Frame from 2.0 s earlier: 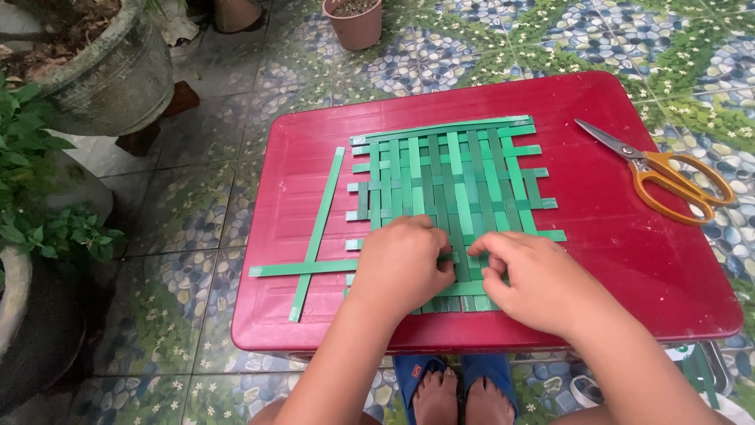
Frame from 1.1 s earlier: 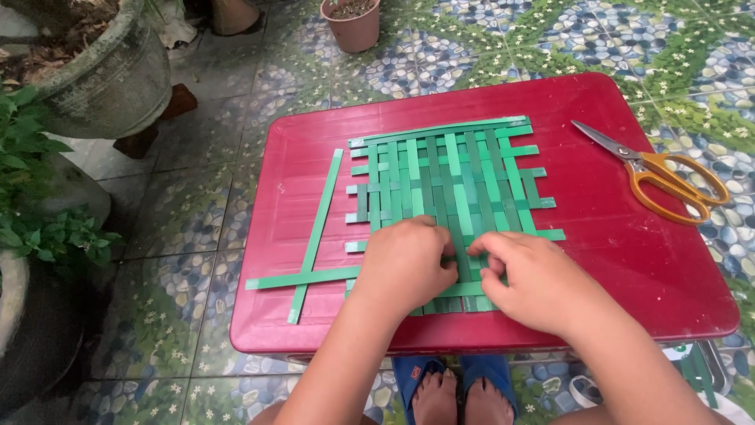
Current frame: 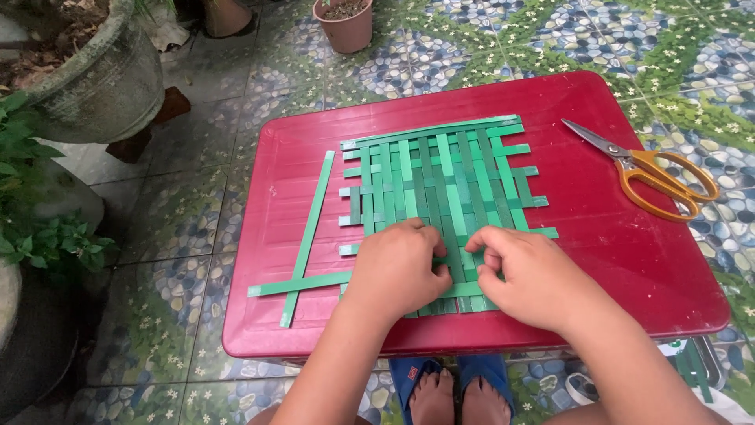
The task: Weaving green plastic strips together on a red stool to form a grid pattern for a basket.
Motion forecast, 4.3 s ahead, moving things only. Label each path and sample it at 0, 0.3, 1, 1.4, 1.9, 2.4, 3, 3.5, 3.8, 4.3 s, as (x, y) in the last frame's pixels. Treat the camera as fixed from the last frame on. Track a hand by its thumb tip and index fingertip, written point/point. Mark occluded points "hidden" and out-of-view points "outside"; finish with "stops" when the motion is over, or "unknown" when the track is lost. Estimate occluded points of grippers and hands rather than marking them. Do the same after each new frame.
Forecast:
green plastic strip: (348, 277) (342, 279) (339, 280) (344, 279) (385, 270) (319, 282) (368, 275) (368, 276) (366, 275) (374, 268)
left hand: (439, 271)/(436, 259) (435, 269)/(434, 254) (433, 267)/(431, 254) (438, 265)/(440, 257) (391, 226)/(401, 226) (419, 246)/(424, 241) (463, 266)/(456, 255) (466, 265)/(455, 250) (465, 266)/(454, 251) (472, 259)/(463, 251)
right hand: (488, 271)/(472, 252) (497, 268)/(478, 249) (518, 265)/(493, 266) (519, 266)/(492, 265) (521, 264)/(494, 266) (518, 266)/(494, 267) (513, 267)/(491, 265) (518, 267)/(496, 263) (521, 269)/(498, 264) (523, 276)/(501, 275)

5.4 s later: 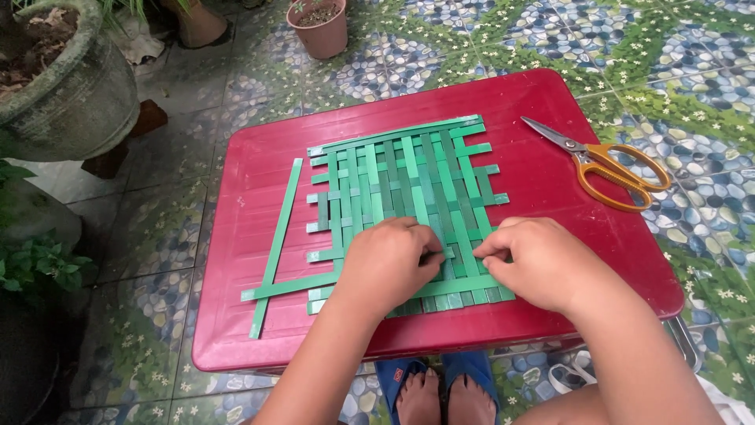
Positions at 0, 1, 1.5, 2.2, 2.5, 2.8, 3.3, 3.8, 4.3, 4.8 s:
green plastic strip: (336, 277) (348, 275) (354, 280) (375, 273) (381, 270) (380, 271) (378, 271) (383, 273) (413, 261) (420, 261)
left hand: (428, 258)/(433, 253) (444, 259)/(445, 260) (446, 254)/(441, 248) (474, 251)/(470, 251) (470, 242)/(470, 249) (472, 244)/(468, 252) (471, 244)/(465, 251) (498, 241)/(486, 229) (299, 278)/(300, 305) (309, 275)/(303, 266)
right hand: (493, 259)/(483, 259) (496, 262)/(481, 249) (494, 267)/(481, 242) (508, 262)/(499, 239) (507, 263)/(499, 239) (510, 263)/(501, 240) (515, 262)/(503, 245) (525, 258)/(509, 237) (526, 230)/(521, 238) (525, 237)/(515, 241)

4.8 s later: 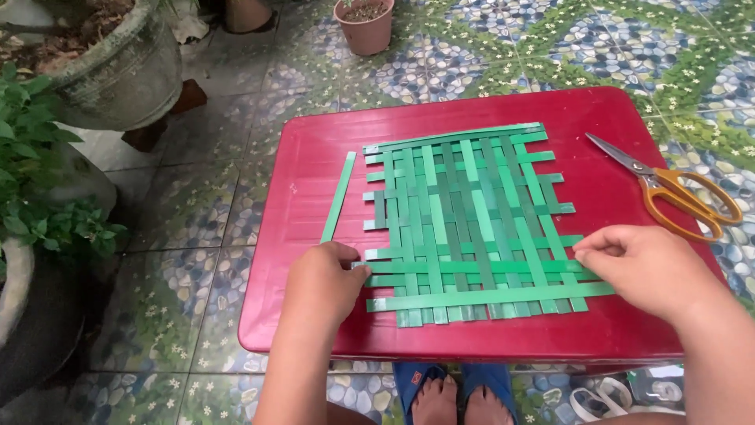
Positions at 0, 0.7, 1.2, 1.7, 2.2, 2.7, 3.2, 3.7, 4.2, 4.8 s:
left hand: (362, 268)/(353, 257) (387, 272)/(361, 258) (385, 264)/(360, 254) (380, 264)/(362, 259) (380, 263)/(362, 257) (387, 271)/(360, 259) (386, 270)/(361, 258) (386, 270)/(360, 259) (387, 272)/(358, 256) (416, 317)/(395, 282)
right hand: (588, 254)/(575, 257) (590, 261)/(580, 255) (586, 254)/(583, 252) (586, 256)/(585, 252) (586, 261)/(587, 253) (588, 267)/(587, 246) (585, 269)/(583, 246) (581, 270)/(582, 244) (580, 269)/(581, 244) (576, 302)/(575, 267)

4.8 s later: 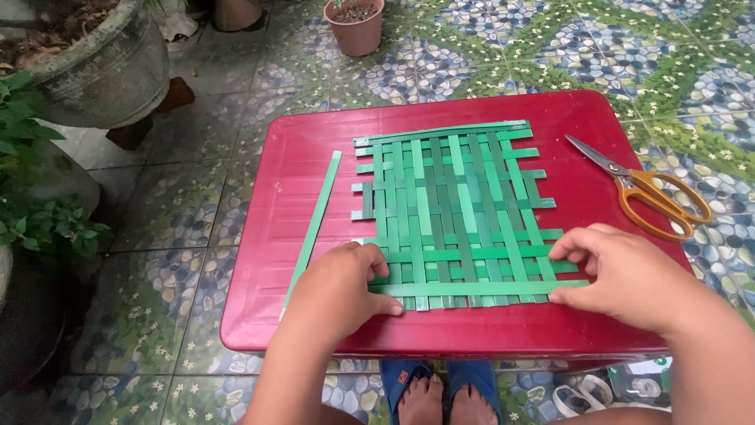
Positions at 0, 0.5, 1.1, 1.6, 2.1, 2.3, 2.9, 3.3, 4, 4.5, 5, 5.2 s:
woven green strip mat: (453, 213) (448, 212) (448, 212) (445, 214) (445, 214) (445, 214) (447, 219) (459, 231) (463, 230) (430, 236) stops
green plastic strip: (310, 236) (310, 236) (310, 236) (311, 235) (301, 235) (290, 201) (279, 210) (272, 215) (302, 218) (274, 197) (401, 238) (461, 257)
left hand: (398, 314)/(378, 279) (388, 280)/(378, 264) (408, 294)/(398, 269) (313, 251)/(298, 231) (291, 262)/(296, 267) (280, 234)/(292, 248) (324, 252)/(327, 286) (289, 229)/(292, 254) (309, 242)/(313, 263) (279, 219)/(296, 223) (376, 263)/(390, 259) (407, 286)/(420, 271)
right hand: (554, 299)/(554, 265) (545, 311)/(531, 281) (549, 308)/(532, 261) (549, 290)/(539, 253) (545, 265)/(537, 246) (529, 239)/(532, 227) (456, 140)/(477, 135) (524, 176)/(557, 181) (537, 321)/(512, 283) (429, 343)/(443, 334) (479, 240)/(471, 215) (531, 229)/(516, 230)

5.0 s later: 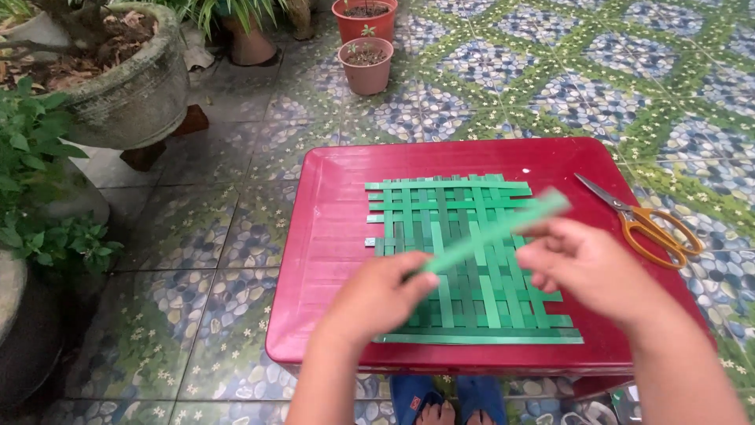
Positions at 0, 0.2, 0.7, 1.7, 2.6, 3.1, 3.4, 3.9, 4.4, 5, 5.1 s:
green plastic strip: (454, 255) (504, 273) (561, 241) (592, 240) (434, 274) (344, 310) (302, 327) (304, 323) (306, 314) (299, 316) (298, 316)
left hand: (431, 277)/(439, 275) (461, 297)/(467, 286) (363, 261)/(366, 266) (387, 258)/(390, 265) (414, 258)/(404, 253) (380, 293)/(355, 317) (326, 308)/(309, 328) (344, 309)/(325, 321) (347, 299)/(324, 313) (342, 299)/(317, 310) (341, 300)/(317, 312)
right hand: (520, 258)/(508, 238) (560, 251)/(545, 252) (655, 222)/(642, 223) (672, 216)/(655, 221) (493, 282)/(493, 275) (513, 273)/(502, 266) (512, 277)/(500, 267) (482, 313)/(470, 306) (481, 315)/(470, 310) stops

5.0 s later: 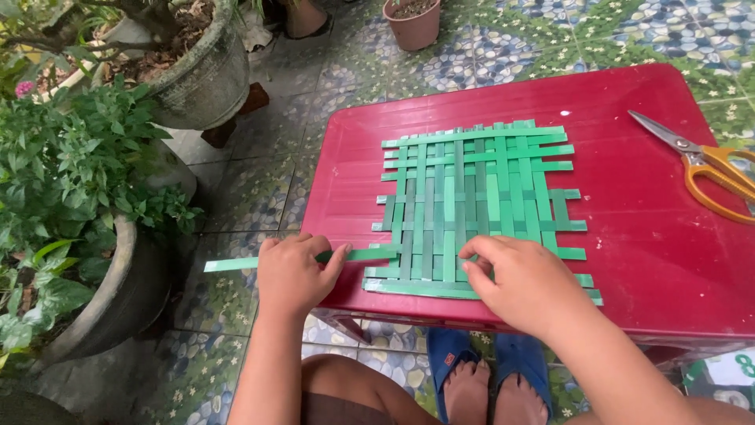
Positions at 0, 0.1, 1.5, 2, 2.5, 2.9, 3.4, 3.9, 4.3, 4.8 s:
woven green strip mat: (475, 207) (475, 207) (474, 206) (476, 206) (482, 204) stops
green plastic strip: (302, 260) (302, 260) (293, 265) (301, 266) (327, 270) (368, 281) (341, 316) (350, 314) (346, 309) (352, 299)
left hand: (347, 248)/(327, 258) (346, 249)/(326, 259) (337, 251)/(318, 265) (345, 253)/(327, 271) (356, 252)/(335, 281) (364, 280)/(355, 297) (359, 303)/(369, 292) (371, 304)/(387, 289) (375, 284)/(392, 274) (374, 275)/(397, 260)
right hand: (473, 265)/(466, 262) (472, 266)/(466, 262) (452, 298)/(452, 295) (462, 294)/(455, 292) (447, 300)/(436, 269) (452, 276)/(440, 273) (456, 272)/(439, 268) (467, 265)/(448, 266) (467, 269)/(447, 270) (460, 272)/(442, 273)

